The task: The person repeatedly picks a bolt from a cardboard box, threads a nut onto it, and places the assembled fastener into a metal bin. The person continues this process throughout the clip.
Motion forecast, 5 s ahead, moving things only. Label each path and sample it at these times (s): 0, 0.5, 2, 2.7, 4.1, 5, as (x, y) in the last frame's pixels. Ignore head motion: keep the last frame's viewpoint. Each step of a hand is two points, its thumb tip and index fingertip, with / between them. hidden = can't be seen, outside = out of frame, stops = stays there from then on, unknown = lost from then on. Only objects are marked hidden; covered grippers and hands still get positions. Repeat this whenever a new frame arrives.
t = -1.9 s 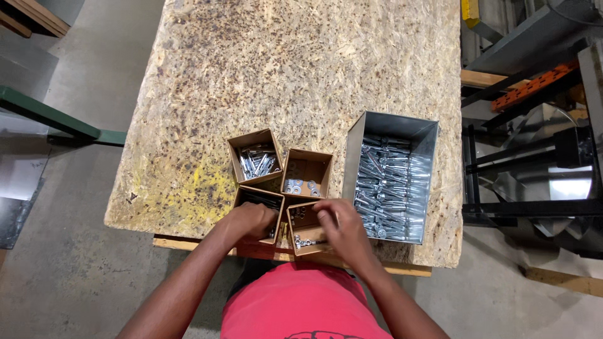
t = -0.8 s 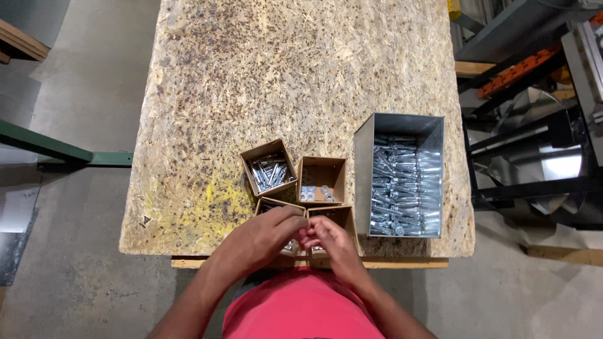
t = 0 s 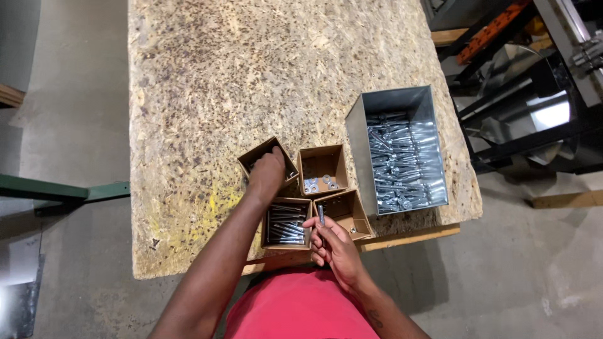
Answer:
steel bolt: (321, 218) (332, 213) (395, 211) (378, 211) (369, 229) (375, 222)
metal sleeve: hidden (288, 162) (396, 216) (380, 214) (370, 232) (376, 226)
steel washer: hidden hidden hidden (385, 198) (368, 220) (374, 216)
left hand: (271, 168)/(278, 156) (286, 162)/(283, 146) (314, 175)/(310, 181) (386, 196)/(384, 193) (329, 231)/(323, 233) (348, 231)/(344, 221)
right hand: (317, 224)/(305, 225) (330, 218)/(316, 211) (396, 208)/(380, 209) (385, 205)/(368, 204) (373, 218)/(358, 232) (384, 213)/(364, 227)

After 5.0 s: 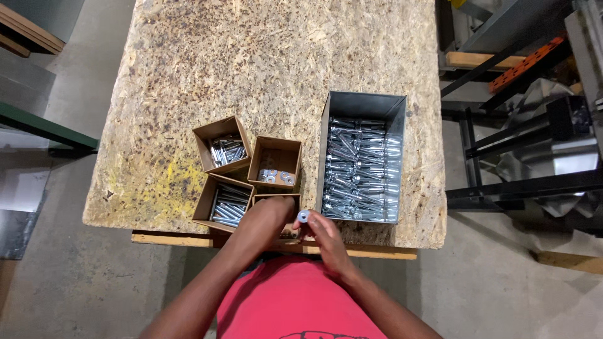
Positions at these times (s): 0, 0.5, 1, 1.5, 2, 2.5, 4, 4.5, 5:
steel bolt: (303, 223) (305, 221) (307, 222) (307, 220) (313, 217) (312, 208) (322, 211) stops
steel washer: (303, 217) (304, 215) (306, 218) (306, 216) (313, 214) (313, 205) (321, 209) (316, 207) (318, 212)
hex nut: hidden (302, 215) (306, 218) (306, 216) (313, 213) (312, 202) (322, 207) (317, 206) (319, 211)
left hand: (287, 229)/(286, 218) (299, 220)/(299, 215) (303, 216)/(304, 212) (304, 209)/(308, 208) (314, 214)/(317, 206) (314, 206)/(313, 200) (322, 209)/(324, 204) (314, 208)/(313, 205) (315, 214)/(319, 211)
right hand: (311, 216)/(293, 226) (311, 214)/(300, 223) (313, 216)/(303, 227) (314, 214)/(301, 220) (321, 214)/(306, 209) (327, 213)/(312, 215) (330, 208)/(317, 215) (323, 209)/(310, 216) (324, 210)/(310, 215)

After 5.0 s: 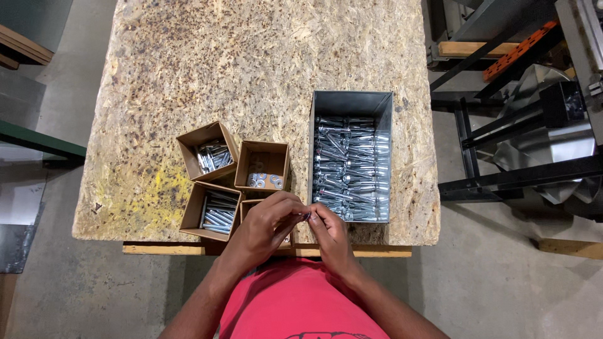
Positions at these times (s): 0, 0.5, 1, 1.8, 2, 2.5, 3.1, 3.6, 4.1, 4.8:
steel bolt: (308, 217) (310, 209) (313, 214) (321, 219) (321, 221) (325, 220) (340, 231) hidden hidden hidden
steel washer: (307, 216) (309, 207) (311, 213) (320, 219) (320, 220) (324, 219) (338, 231) hidden hidden hidden
hex nut: (305, 216) (307, 205) (310, 212) (320, 218) (320, 219) (324, 217) (335, 231) hidden hidden hidden
left hand: (302, 218)/(305, 216) (304, 210)/(302, 203) (316, 217)/(311, 208) (319, 222)/(324, 215) (322, 224)/(322, 218) (322, 216)/(320, 218) (331, 232)/(336, 224) (250, 218)/(261, 208) (188, 190)/(189, 180) (204, 201)/(208, 176)
right hand: (313, 213)/(300, 219) (314, 207)/(301, 214) (315, 212)/(306, 221) (324, 217)/(317, 223) (323, 217)/(316, 223) (327, 218)/(321, 226) (338, 229)/(325, 235) (374, 186)/(367, 189) (314, 203)/(314, 192) (283, 212)/(282, 181)

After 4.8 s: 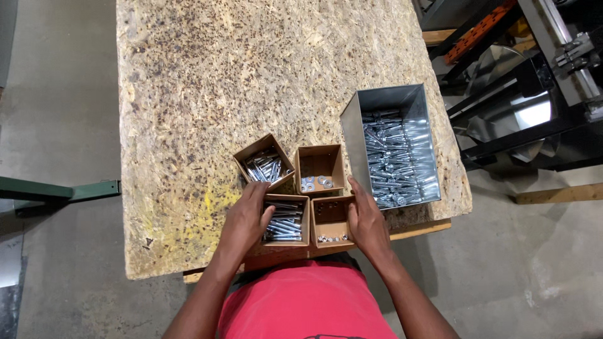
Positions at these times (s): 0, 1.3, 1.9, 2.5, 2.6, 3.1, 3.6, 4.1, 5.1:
cardboard box of nuts: (334, 222) (332, 210) stops
left hand: (273, 211)/(270, 186) (285, 195)/(287, 194) (289, 222)/(289, 226) (287, 219)/(288, 218) (285, 218)/(287, 217) (284, 218)/(287, 219) (285, 221)/(288, 223) (279, 175)/(277, 171) (268, 176)/(264, 172)
right hand: (352, 206)/(347, 178) (316, 188)/(308, 184) (311, 193)/(305, 180) (360, 188)/(353, 183) (357, 192)/(351, 187) (349, 196)/(343, 190) (317, 210)/(311, 197) (314, 213)/(305, 207) (318, 216)/(312, 208)

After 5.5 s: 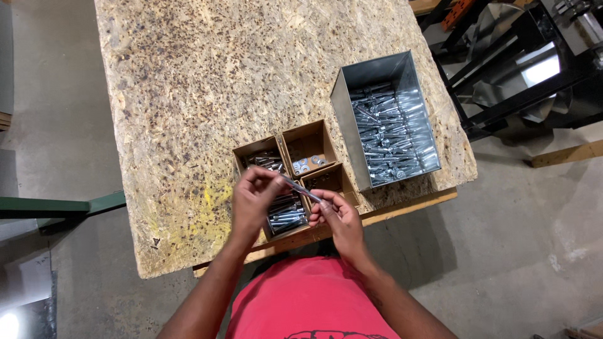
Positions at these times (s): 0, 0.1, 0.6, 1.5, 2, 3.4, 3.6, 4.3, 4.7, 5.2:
steel bolt: (310, 196) (318, 197) (351, 204) (367, 191) (358, 191) stops
metal sleeve: (293, 185) (317, 196) (352, 208) (369, 195) (360, 194) stops
hex nut: hidden hidden hidden hidden hidden hidden (343, 166) (363, 177) stops
left hand: (282, 180)/(277, 178) (312, 195)/(303, 189) (315, 161)/(314, 155) (319, 157)/(318, 156) (356, 174)/(356, 173) (341, 185)/(344, 178) (342, 173)/(341, 165) (365, 181)/(362, 172) (362, 187)/(365, 182) (364, 186)/(365, 178)
right hand: (322, 202)/(313, 193) (329, 200)/(315, 192) (356, 200)/(343, 203) (371, 187)/(358, 190) (357, 182)/(350, 185) (365, 181)/(357, 183) (364, 181)/(357, 183) (360, 180)/(354, 186) (361, 186)/(355, 192) (361, 186)/(355, 190)

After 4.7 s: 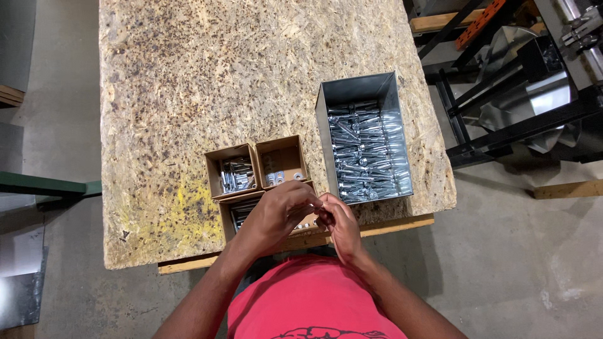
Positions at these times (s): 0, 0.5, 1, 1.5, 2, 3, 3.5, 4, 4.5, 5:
hex nut: (315, 204) (318, 203) (317, 205) (322, 209) (327, 208) hidden hidden hidden hidden hidden
left hand: (315, 208)/(318, 204) (318, 208)/(320, 200) (322, 214)/(325, 202) (321, 210)/(321, 211) (326, 209)/(323, 209) (236, 206)/(241, 201) (248, 222)/(253, 222) (252, 224)/(256, 228) (240, 226)/(242, 219) (206, 233)/(210, 225)
right hand: (324, 205)/(317, 210) (324, 205)/(317, 209) (325, 209)/(319, 210) (326, 207)/(321, 211) (330, 209)/(324, 216) (354, 195)/(353, 195) (339, 189)/(338, 188) (335, 195)/(335, 185) (265, 198)/(259, 191) (229, 182)/(238, 175)

